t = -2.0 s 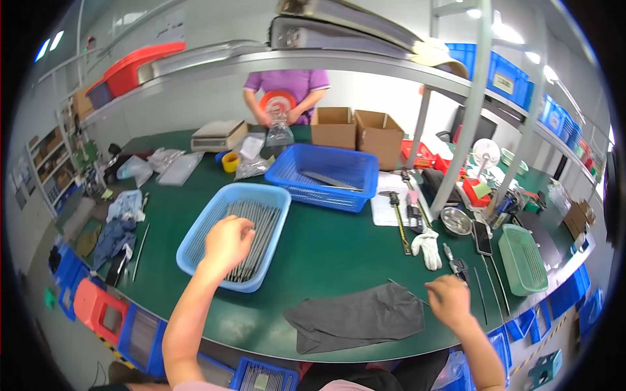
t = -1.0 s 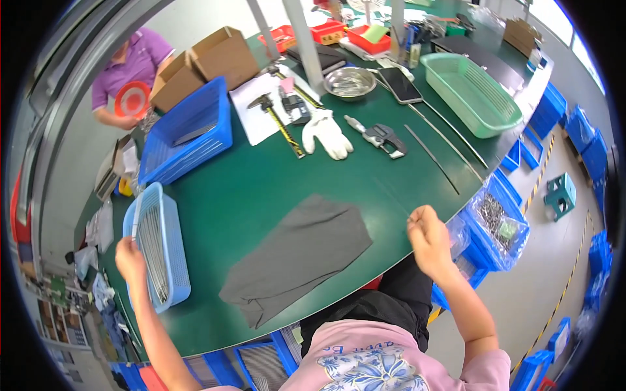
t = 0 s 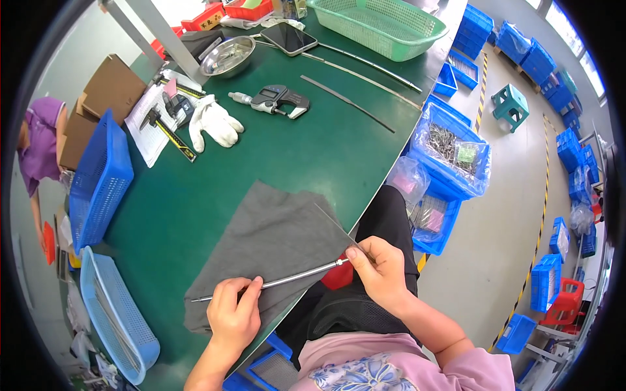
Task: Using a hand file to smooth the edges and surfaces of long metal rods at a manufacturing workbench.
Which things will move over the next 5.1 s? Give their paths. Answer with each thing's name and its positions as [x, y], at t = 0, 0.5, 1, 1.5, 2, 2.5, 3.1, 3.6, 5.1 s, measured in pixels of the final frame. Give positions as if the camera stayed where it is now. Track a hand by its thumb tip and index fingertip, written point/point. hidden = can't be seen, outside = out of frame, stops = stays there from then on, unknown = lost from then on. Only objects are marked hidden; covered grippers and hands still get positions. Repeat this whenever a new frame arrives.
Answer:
flat metal hand file: [344, 233] [361, 258] [345, 263] [342, 260] [340, 255] [340, 257] [341, 256] [344, 262] [347, 264]
left hand: [254, 292]/[258, 279] [325, 265]/[326, 256] [325, 263]/[327, 255] [325, 264]/[326, 258] [330, 262]/[325, 266] stops
right hand: [344, 250]/[349, 257] [363, 279]/[356, 276] [349, 284]/[344, 277] [354, 284]/[347, 268] [362, 284]/[350, 269] [355, 287]/[346, 267] [359, 285]/[347, 265] [362, 294]/[349, 274] [363, 287]/[354, 275]

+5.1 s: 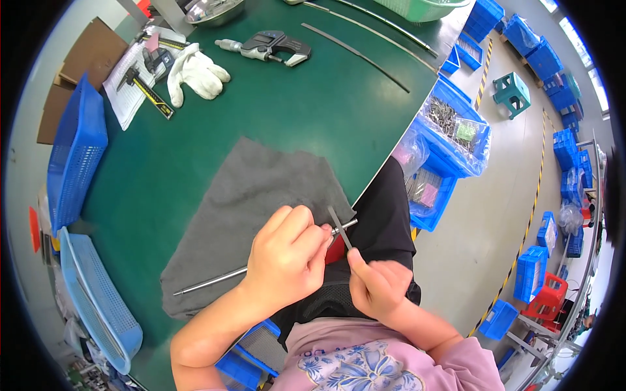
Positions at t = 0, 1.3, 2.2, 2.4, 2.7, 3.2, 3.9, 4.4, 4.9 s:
flat metal hand file: [344, 237] [345, 237] [335, 224] [335, 220] [336, 224] [338, 224] [336, 219] [336, 217] [335, 213]
right hand: [361, 263]/[353, 250] [361, 262]/[354, 250] [350, 258]/[341, 239] [347, 247]/[342, 232] [346, 249]/[341, 237] [349, 249]/[344, 239] [363, 258]/[346, 235] [346, 241]/[342, 229] [346, 241]/[336, 228]

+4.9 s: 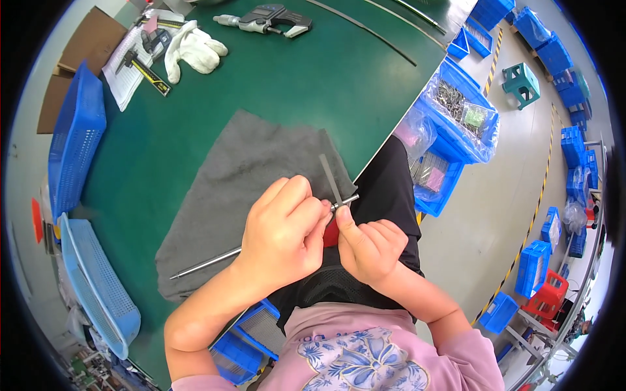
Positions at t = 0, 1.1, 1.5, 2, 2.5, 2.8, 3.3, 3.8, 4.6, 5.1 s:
flat metal hand file: [336, 195] [393, 220] [321, 133] [328, 136] [328, 136] [328, 136] [368, 126] [549, 157] [361, 216] [349, 217]
left hand: [321, 216]/[318, 218] [315, 215]/[313, 216] [316, 215]/[316, 213] [317, 216]/[316, 210] [315, 213]/[313, 209] [330, 214]/[327, 212] [332, 222]/[331, 220] [326, 220]/[324, 220] [331, 217]/[329, 213] [328, 219]/[321, 220]
right hand: [347, 224]/[337, 209] [391, 244]/[393, 232] [350, 159]/[339, 134] unknown

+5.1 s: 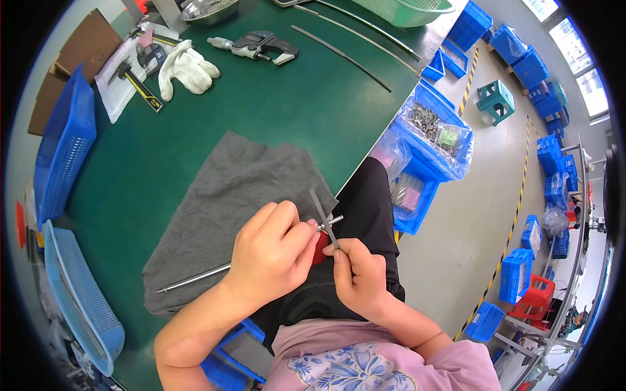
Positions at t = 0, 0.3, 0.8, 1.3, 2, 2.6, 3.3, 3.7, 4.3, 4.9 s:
flat metal hand file: [330, 232] [328, 231] [329, 235] [327, 236] [328, 241] [322, 223] [320, 222] [343, 250] [348, 242] [332, 236]
right hand: [332, 252]/[331, 247] [332, 253]/[329, 247] [329, 252]/[330, 245] [326, 251]/[326, 244] [323, 249]/[325, 239] [321, 245]/[324, 230] [322, 248]/[326, 230] [343, 267]/[341, 250] [349, 261]/[341, 254] [353, 261]/[340, 242]

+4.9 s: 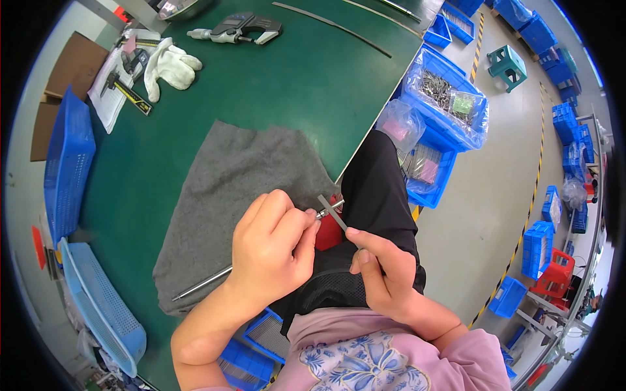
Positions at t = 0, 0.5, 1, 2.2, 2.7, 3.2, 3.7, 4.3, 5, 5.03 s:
flat metal hand file: [341, 223] [327, 208] [322, 203] [339, 233] [338, 235] [334, 229] [331, 225] [348, 244] [346, 178] [345, 177]
right hand: [366, 249]/[350, 228] [354, 252]/[334, 222] [352, 248]/[333, 219] [358, 260]/[337, 229] [358, 263]/[341, 235] [349, 257]/[337, 231] [351, 257]/[335, 231] [372, 273]/[357, 251] [330, 216]/[351, 168] [328, 216]/[350, 167]

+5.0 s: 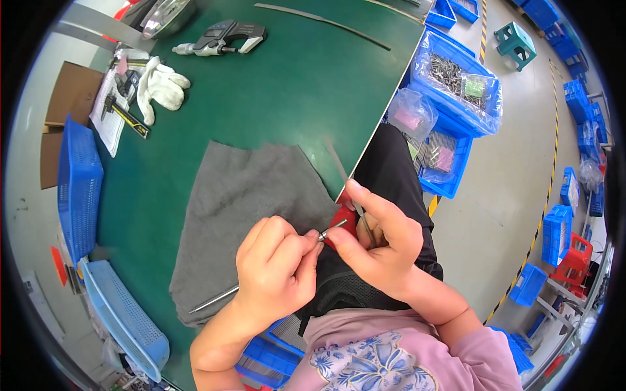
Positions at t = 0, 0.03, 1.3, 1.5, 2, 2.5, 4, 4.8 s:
flat metal hand file: [349, 188] [349, 187] [350, 186] [365, 165] [382, 199] [341, 237] [346, 239] [342, 234]
right hand: [336, 227]/[353, 179] [334, 227]/[352, 177] [350, 220]/[357, 175] [350, 197]/[367, 153] [383, 223]/[388, 192] [361, 264]/[347, 243] [376, 266]/[351, 243] [364, 266]/[345, 241]

